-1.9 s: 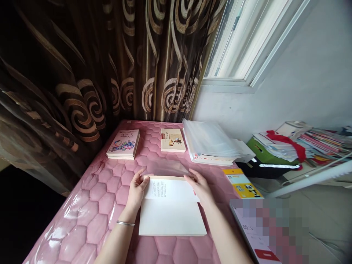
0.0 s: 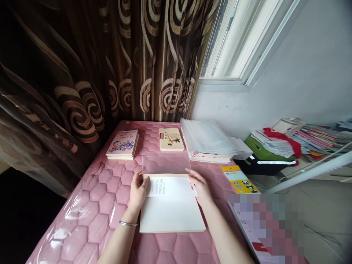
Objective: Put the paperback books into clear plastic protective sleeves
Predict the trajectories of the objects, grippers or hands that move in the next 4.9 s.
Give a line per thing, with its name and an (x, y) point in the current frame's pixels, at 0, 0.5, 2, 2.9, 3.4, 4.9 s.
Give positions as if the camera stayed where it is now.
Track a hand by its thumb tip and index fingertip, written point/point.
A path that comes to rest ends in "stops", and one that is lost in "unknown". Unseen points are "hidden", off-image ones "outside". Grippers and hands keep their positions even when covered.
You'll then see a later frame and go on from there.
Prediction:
cream illustrated paperback book: (172, 203) (172, 202) (171, 200) (171, 198) stops
left hand: (149, 177)/(145, 169) (149, 176)/(145, 170) (150, 176)/(146, 174) (150, 176)/(147, 174) (149, 175)/(146, 176) (150, 176)/(146, 178)
right hand: (188, 176)/(186, 170) (187, 174)/(186, 170) (186, 179)/(185, 181) (185, 179)/(186, 183) (185, 177)/(185, 181) (184, 177)/(182, 181)

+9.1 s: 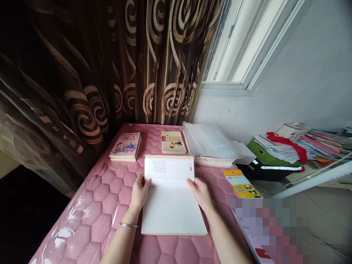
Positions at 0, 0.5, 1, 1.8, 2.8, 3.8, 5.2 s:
cream illustrated paperback book: (172, 194) (172, 194) (172, 194) (172, 195) (168, 187) (162, 195) (161, 194)
right hand: (188, 179)/(185, 182) (187, 179)/(185, 182) (187, 182)/(184, 180) (186, 182)/(184, 181) (187, 182)/(185, 179) (176, 230)/(172, 228) (192, 192)/(189, 182)

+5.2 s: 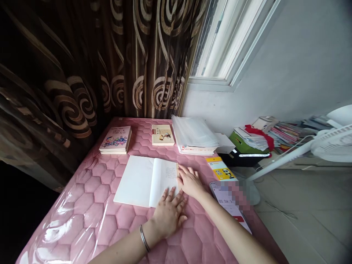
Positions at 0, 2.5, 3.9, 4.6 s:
cream illustrated paperback book: (151, 182) (164, 185) (155, 176) (153, 176)
left hand: (188, 216)/(188, 198) (155, 190)/(160, 177) (138, 171)/(139, 165) (154, 197)/(156, 179)
right hand: (179, 178)/(177, 170) (174, 179)/(174, 183) (162, 171)/(164, 173) (163, 188)/(159, 182)

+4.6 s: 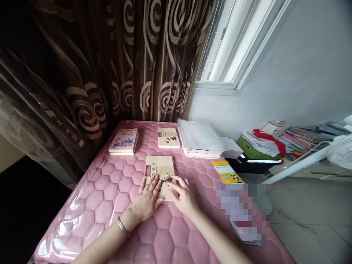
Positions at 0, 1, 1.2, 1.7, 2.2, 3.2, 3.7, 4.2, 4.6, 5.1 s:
cream illustrated paperback book: (159, 176) (160, 176) (159, 176) (161, 177) (160, 170) stops
left hand: (161, 197)/(162, 179) (154, 198)/(157, 195) (154, 197)/(155, 198) (143, 198)/(148, 187) (135, 169)/(139, 164) (150, 181)/(152, 177) (154, 179)/(154, 181) (144, 179)/(144, 183) (143, 180)/(143, 184) (141, 182)/(140, 181)
right hand: (170, 188)/(166, 182) (164, 198)/(162, 196) (160, 198)/(160, 199) (171, 165)/(169, 161) (176, 165)/(179, 168) (181, 173)/(180, 173) (157, 181)/(157, 182) (176, 180)/(176, 184) (181, 180)/(180, 181) (186, 177)/(181, 172)

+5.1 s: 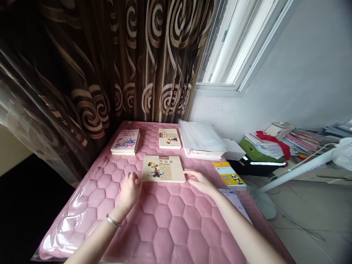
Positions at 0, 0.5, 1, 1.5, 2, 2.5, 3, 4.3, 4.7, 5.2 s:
left hand: (142, 182)/(141, 180) (165, 185)/(163, 181) (149, 163)/(153, 164) (153, 174)/(156, 172) (154, 188)/(157, 181) (152, 184)/(152, 187) (151, 183)/(153, 188) (157, 196)/(160, 192) (142, 180)/(147, 178) (138, 178)/(147, 171)
right hand: (187, 178)/(181, 172) (174, 159)/(171, 157) (177, 174)/(177, 176) (178, 178)/(178, 180) (172, 182)/(170, 180) (171, 185)/(170, 186) (182, 185)/(176, 185) (178, 156)/(173, 155) (183, 169)/(180, 171) (186, 180)/(182, 177)

